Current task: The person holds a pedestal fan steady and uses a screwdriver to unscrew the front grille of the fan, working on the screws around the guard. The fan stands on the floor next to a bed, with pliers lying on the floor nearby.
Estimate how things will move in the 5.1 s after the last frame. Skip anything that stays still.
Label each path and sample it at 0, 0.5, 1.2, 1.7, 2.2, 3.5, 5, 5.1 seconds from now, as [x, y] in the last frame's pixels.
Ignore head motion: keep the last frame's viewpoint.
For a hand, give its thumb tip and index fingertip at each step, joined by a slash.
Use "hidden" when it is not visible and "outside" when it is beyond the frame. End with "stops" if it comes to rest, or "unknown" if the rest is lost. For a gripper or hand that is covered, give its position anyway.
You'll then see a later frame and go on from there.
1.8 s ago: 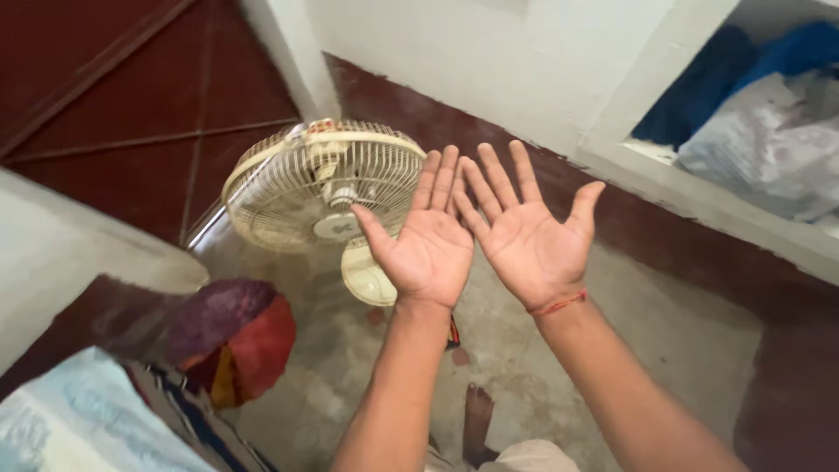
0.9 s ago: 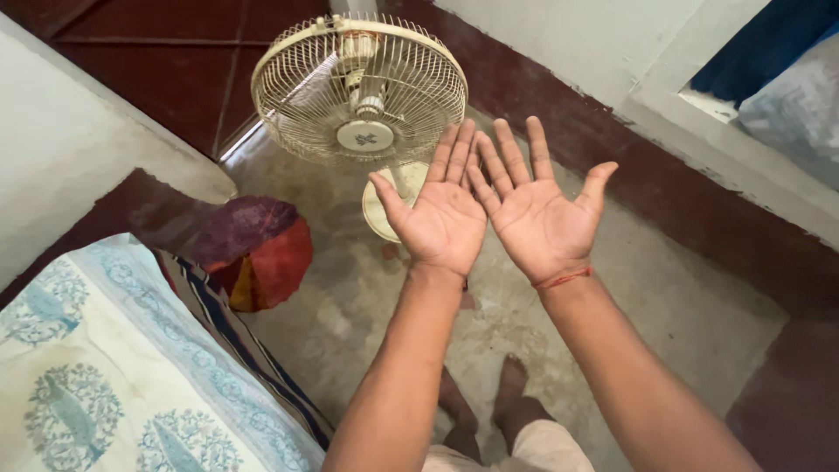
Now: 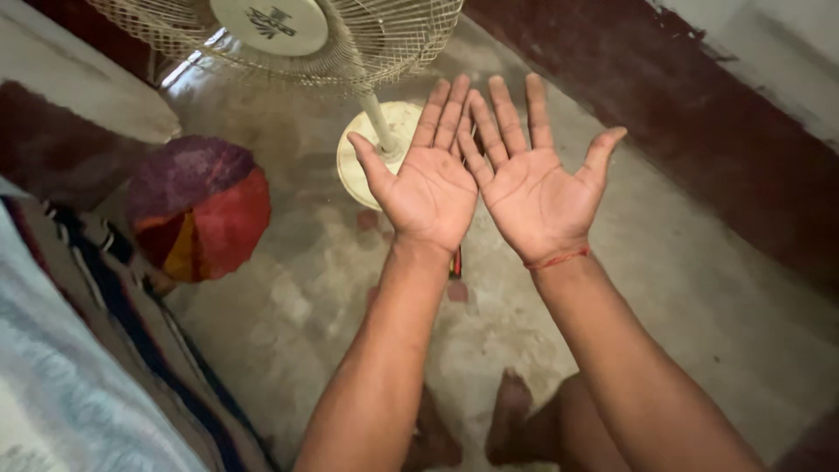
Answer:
yellow screwdriver: [456, 261] [456, 261] [456, 261] [456, 261] [456, 258] [471, 194] outside outside
left hand: [347, 132]/[447, 81] [388, 185]/[446, 151] [400, 215]/[447, 199] [426, 236]/[466, 235] [439, 235]/[465, 232] [395, 164]/[462, 148] outside/[518, 20] outside/[513, 8]
right hand: [630, 123]/[532, 71] [548, 178]/[493, 149] [507, 199]/[464, 183] [478, 222]/[453, 239] [473, 232]/[452, 242] [478, 179]/[471, 167] [523, 72]/[500, 57] [512, 68]/[492, 50]

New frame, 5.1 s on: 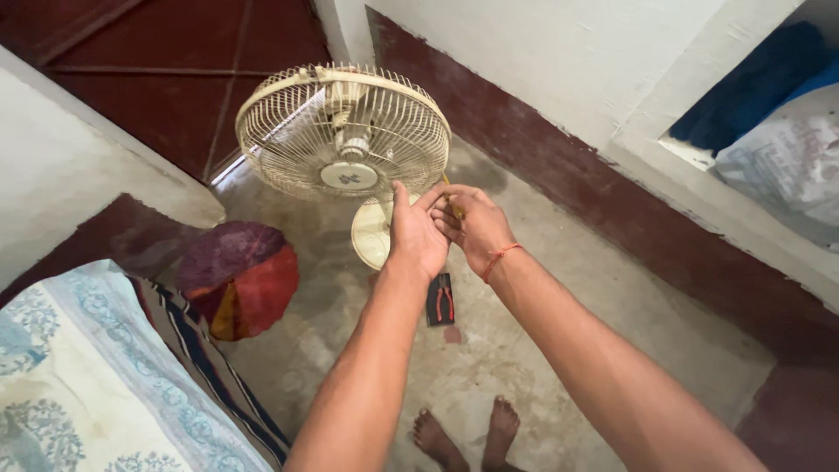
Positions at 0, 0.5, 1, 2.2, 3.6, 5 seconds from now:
yellow screwdriver: [452, 199] [419, 153] [376, 72] [346, 50] [339, 45] [334, 39]
left hand: [392, 171]/[454, 173] [335, 147]/[410, 138] [277, 91]/[355, 66] [317, 93]/[314, 76] [312, 92]/[312, 80] [319, 84]/[317, 72]
right hand: [456, 198]/[447, 189] [428, 167]/[423, 148] [386, 102]/[374, 87] [375, 87]/[381, 76] [369, 82]/[372, 77] [357, 77]/[377, 70]

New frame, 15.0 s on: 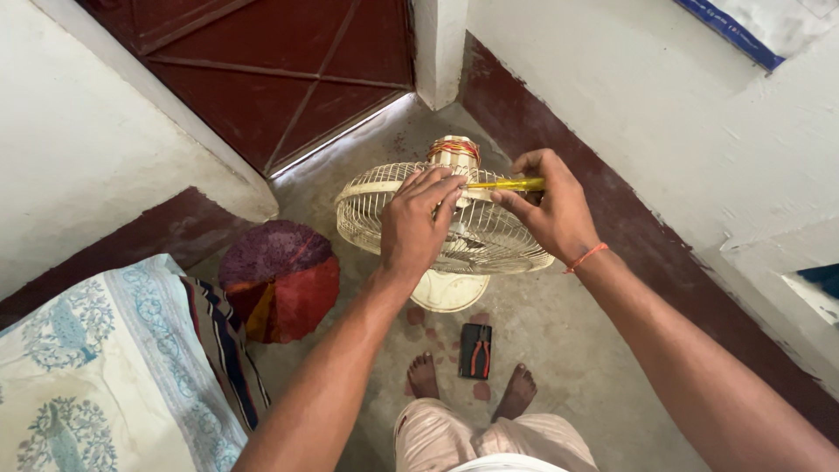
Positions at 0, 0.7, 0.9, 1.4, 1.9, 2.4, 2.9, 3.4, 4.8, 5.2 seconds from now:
left hand: [458, 192]/[461, 175] [443, 192]/[449, 159] [442, 188]/[439, 163] [435, 187]/[438, 172] stops

